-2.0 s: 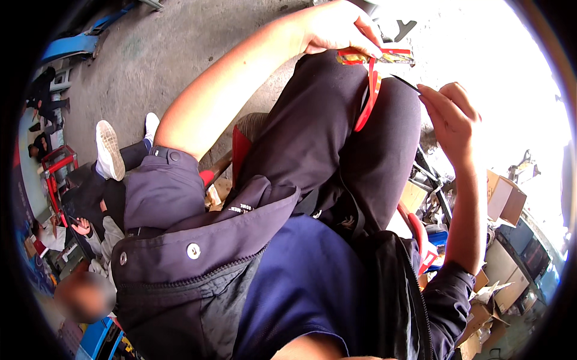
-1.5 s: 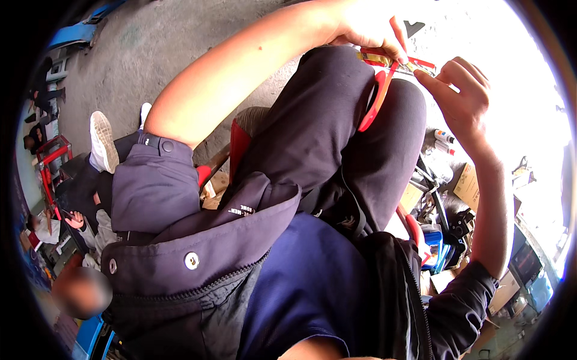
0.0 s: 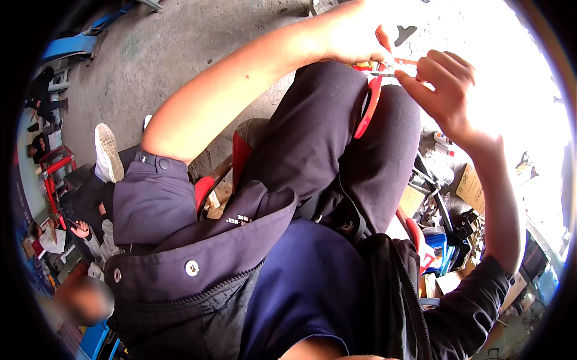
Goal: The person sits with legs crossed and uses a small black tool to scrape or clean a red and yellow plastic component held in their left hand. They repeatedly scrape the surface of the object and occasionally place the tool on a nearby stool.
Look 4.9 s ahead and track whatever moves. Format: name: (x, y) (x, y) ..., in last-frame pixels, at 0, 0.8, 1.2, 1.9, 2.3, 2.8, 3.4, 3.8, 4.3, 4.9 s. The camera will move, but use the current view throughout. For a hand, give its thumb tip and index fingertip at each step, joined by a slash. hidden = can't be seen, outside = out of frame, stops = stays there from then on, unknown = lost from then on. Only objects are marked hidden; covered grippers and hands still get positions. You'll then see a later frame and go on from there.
red and yellow plastic component: (388, 66) (392, 70) (393, 72) (372, 36) (372, 62) (362, 54) (379, 33) (373, 31) stops
small black blade: (388, 75) (394, 82) (399, 83) (409, 131) (407, 144) (409, 149) (409, 149) (409, 149) hidden hidden
left hand: (386, 60)/(389, 57) (392, 64)/(394, 58) (394, 65)/(395, 60) (371, 35)/(375, 31) (369, 67)/(379, 54) (348, 53)/(354, 40) (375, 25)/(378, 24) (365, 26)/(370, 27) (364, 29)/(369, 31) (358, 25)/(364, 25)
right hand: (411, 78)/(430, 82) (415, 86)/(428, 84) (420, 84)/(442, 89) (412, 136)/(416, 142) (404, 142)/(413, 157) (416, 73)/(408, 68) (426, 61)/(420, 61) (385, 86)/(383, 81) (394, 81)/(395, 77) (429, 130)/(418, 121)

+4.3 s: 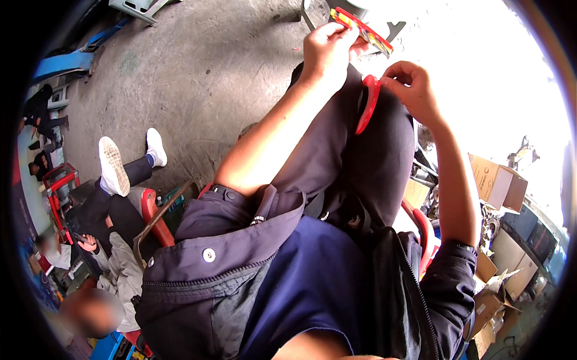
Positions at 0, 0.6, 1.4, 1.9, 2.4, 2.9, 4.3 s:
red and yellow plastic component: (362, 31) (362, 32) (359, 28) (360, 29) (358, 28) (357, 27) (371, 47)
small black blade: hidden hidden hidden (451, 124) hidden hidden (404, 130)
left hand: (354, 28)/(360, 29) (349, 25)/(354, 25) (345, 23)/(350, 24) (348, 22)/(353, 23) (346, 21)/(351, 23) (344, 20)/(350, 22) (368, 44)/(368, 43)
right hand: (388, 75)/(389, 71) (427, 121)/(416, 113) (411, 132)/(409, 128) (456, 130)/(462, 127) (430, 114)/(428, 103) (400, 92)/(404, 82) (387, 63)/(386, 58)

